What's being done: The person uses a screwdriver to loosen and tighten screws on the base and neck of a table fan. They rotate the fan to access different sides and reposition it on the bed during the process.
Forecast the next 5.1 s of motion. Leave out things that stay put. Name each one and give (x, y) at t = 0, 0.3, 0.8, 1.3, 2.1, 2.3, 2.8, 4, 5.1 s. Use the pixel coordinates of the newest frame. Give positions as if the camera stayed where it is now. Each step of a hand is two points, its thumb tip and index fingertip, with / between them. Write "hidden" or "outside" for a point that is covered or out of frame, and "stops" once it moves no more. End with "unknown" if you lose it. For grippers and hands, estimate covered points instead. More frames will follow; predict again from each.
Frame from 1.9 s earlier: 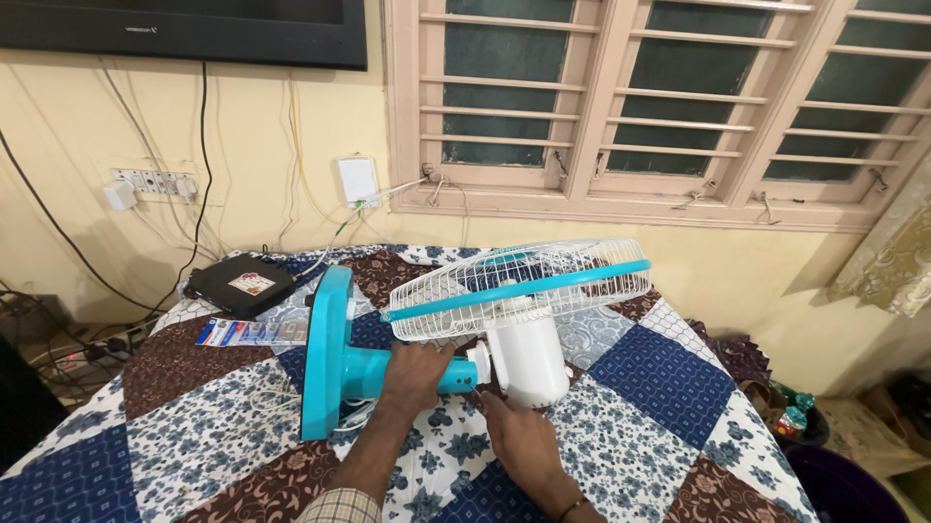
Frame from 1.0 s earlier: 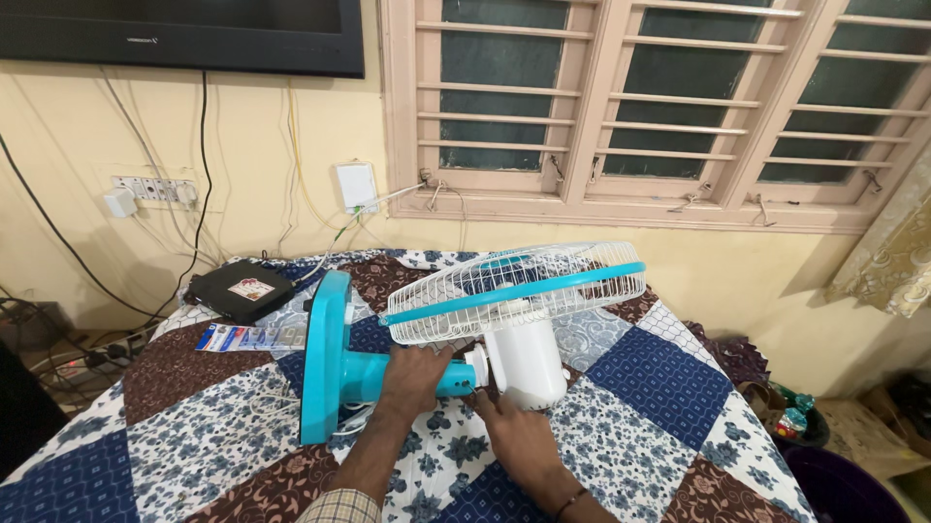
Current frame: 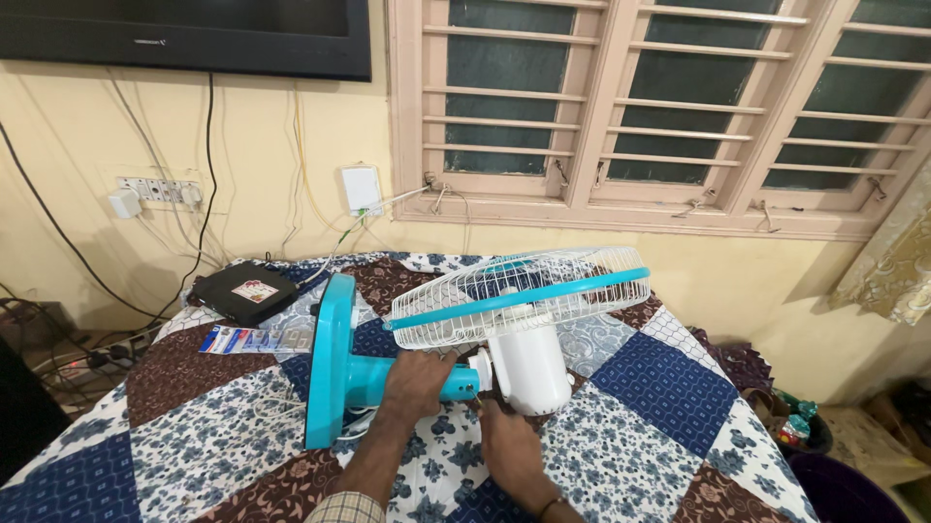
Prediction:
right hand: (482, 413)/(486, 410) (479, 409)/(480, 407) (480, 409)/(474, 417) (479, 412)/(478, 417) (484, 416)/(477, 420) (497, 414)/(491, 414) (498, 419)/(496, 390) (495, 418)/(497, 397) (485, 415)/(491, 417)

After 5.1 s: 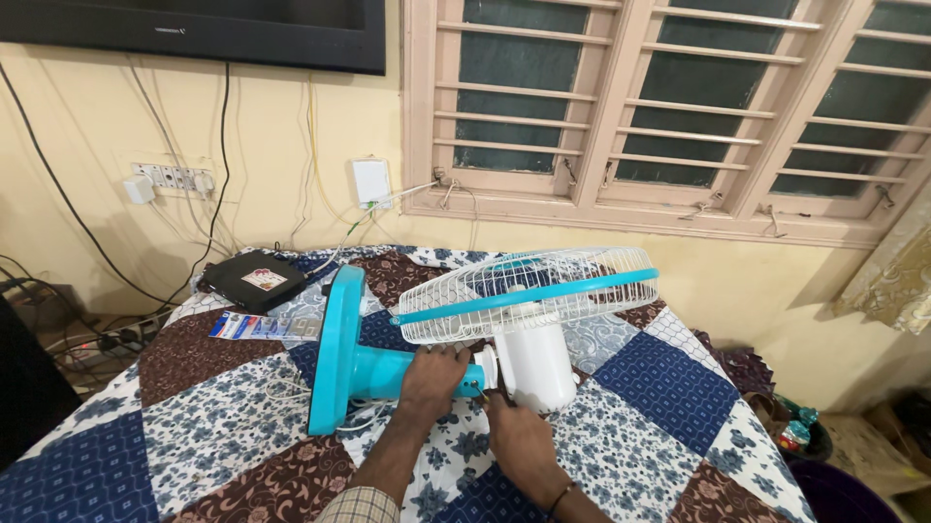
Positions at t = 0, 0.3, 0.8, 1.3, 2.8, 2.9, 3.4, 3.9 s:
right hand: (489, 408)/(496, 409) (491, 403)/(486, 418) (492, 405)/(483, 419) (507, 407)/(492, 420) (491, 404)/(495, 402) (490, 404)/(498, 408) (490, 397)/(484, 415) (493, 405)/(478, 415)

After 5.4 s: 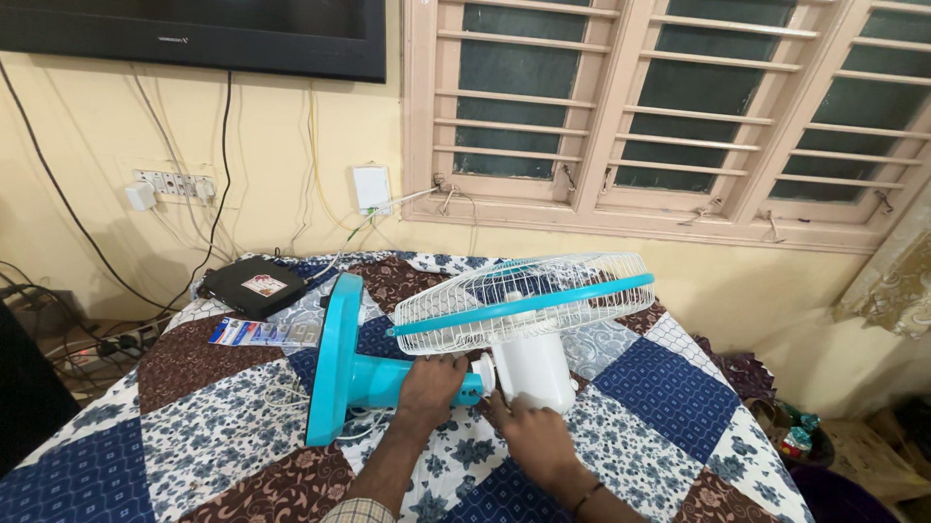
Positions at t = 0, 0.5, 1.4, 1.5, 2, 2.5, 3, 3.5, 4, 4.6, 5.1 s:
yellow-handled screwdriver: (486, 402) (485, 403) (485, 404) (487, 403) (483, 404) (481, 412) (486, 421) (513, 406) hidden hidden hidden
right hand: (520, 429)/(499, 392) (512, 429)/(498, 393) (488, 412)/(492, 413) (487, 411)/(492, 409) (488, 417)/(495, 418) (489, 416)/(479, 433) (491, 409)/(483, 425) (520, 416)/(518, 411) (501, 426)/(488, 397) (507, 428)/(489, 396) (500, 433)/(487, 397)

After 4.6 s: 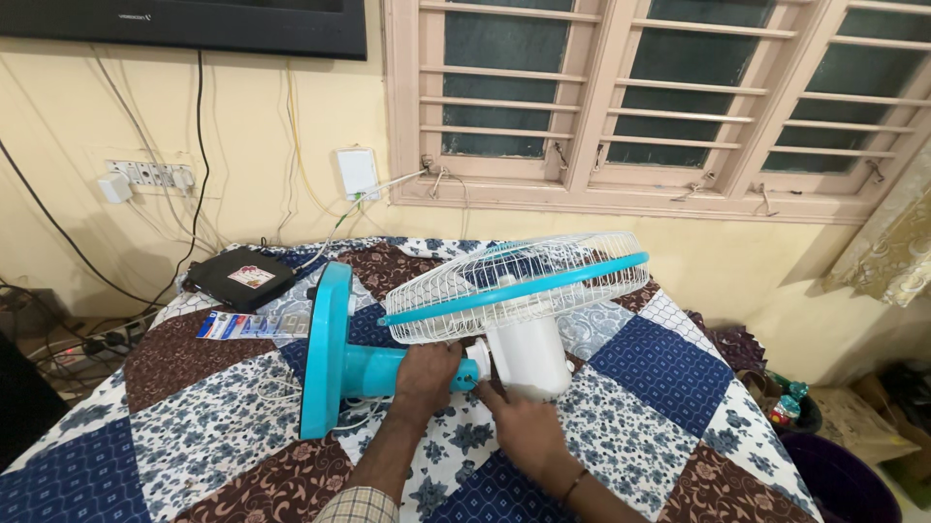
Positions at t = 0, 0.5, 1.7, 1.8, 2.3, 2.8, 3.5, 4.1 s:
right hand: (503, 413)/(484, 382) (496, 418)/(482, 382) (493, 399)/(472, 407) (504, 402)/(483, 413) (512, 406)/(481, 383) stops

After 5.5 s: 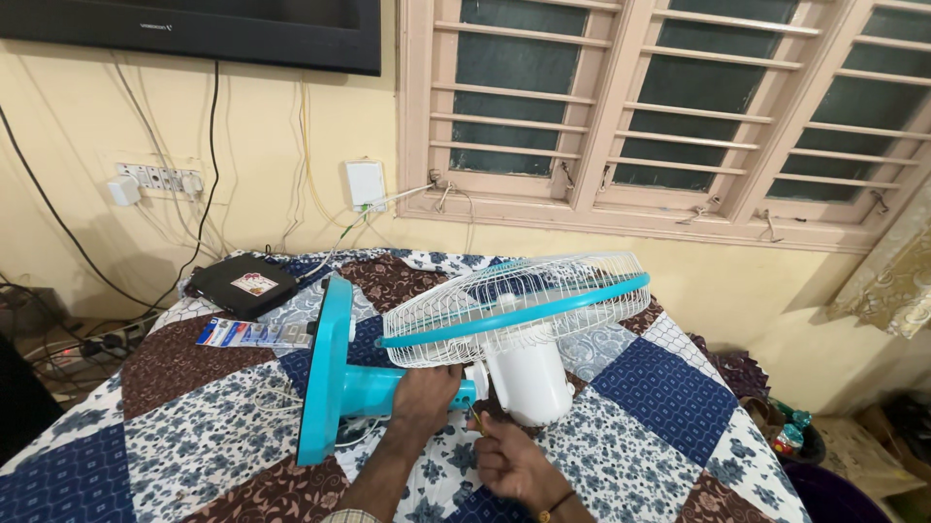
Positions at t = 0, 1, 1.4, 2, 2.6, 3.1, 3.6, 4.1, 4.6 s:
yellow-handled screwdriver: (477, 420) (492, 409) (484, 414) hidden hidden (479, 416) (476, 421) (478, 428) (520, 420)
right hand: (485, 413)/(474, 427) (506, 426)/(511, 414) (496, 427)/(493, 411) (501, 423)/(498, 403) (485, 416)/(489, 417) (483, 413)/(476, 428) (485, 416)/(474, 426) (484, 417)/(475, 427) (523, 426)/(506, 434)

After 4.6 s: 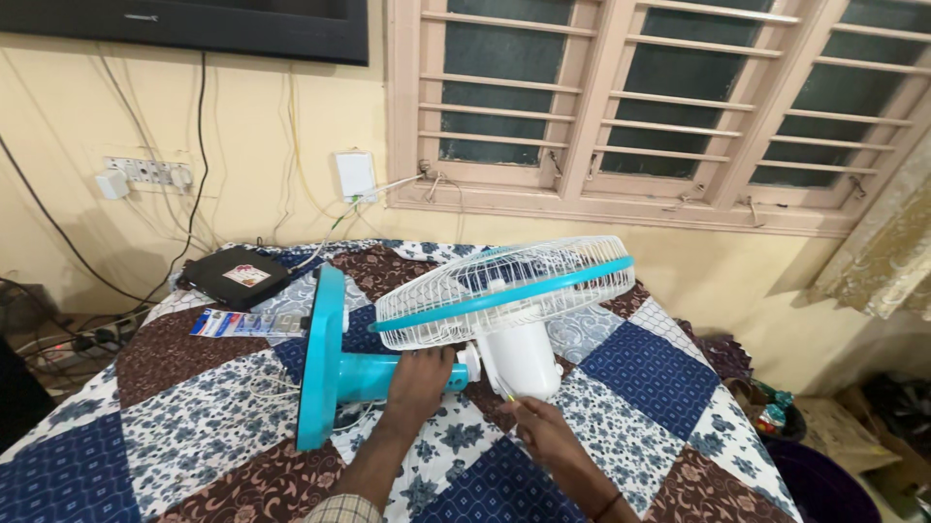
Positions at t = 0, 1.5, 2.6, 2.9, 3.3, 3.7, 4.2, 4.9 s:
yellow-handled screwdriver: (511, 398) (579, 383) (589, 406) (581, 400) (592, 390) hidden hidden hidden
left hand: (433, 383)/(444, 356) (507, 430)/(498, 400) (502, 406)/(487, 377) (518, 395)/(489, 362) (567, 384)/(551, 336) (541, 411)/(518, 357) (435, 386)/(442, 348) (430, 394)/(443, 340)
right hand: (514, 404)/(498, 412) (575, 392)/(584, 375) (591, 383)/(586, 373) (592, 403)/(586, 394) (570, 385)/(572, 365) (563, 369)/(568, 353) (515, 375)/(552, 320) (512, 373)/(544, 326)

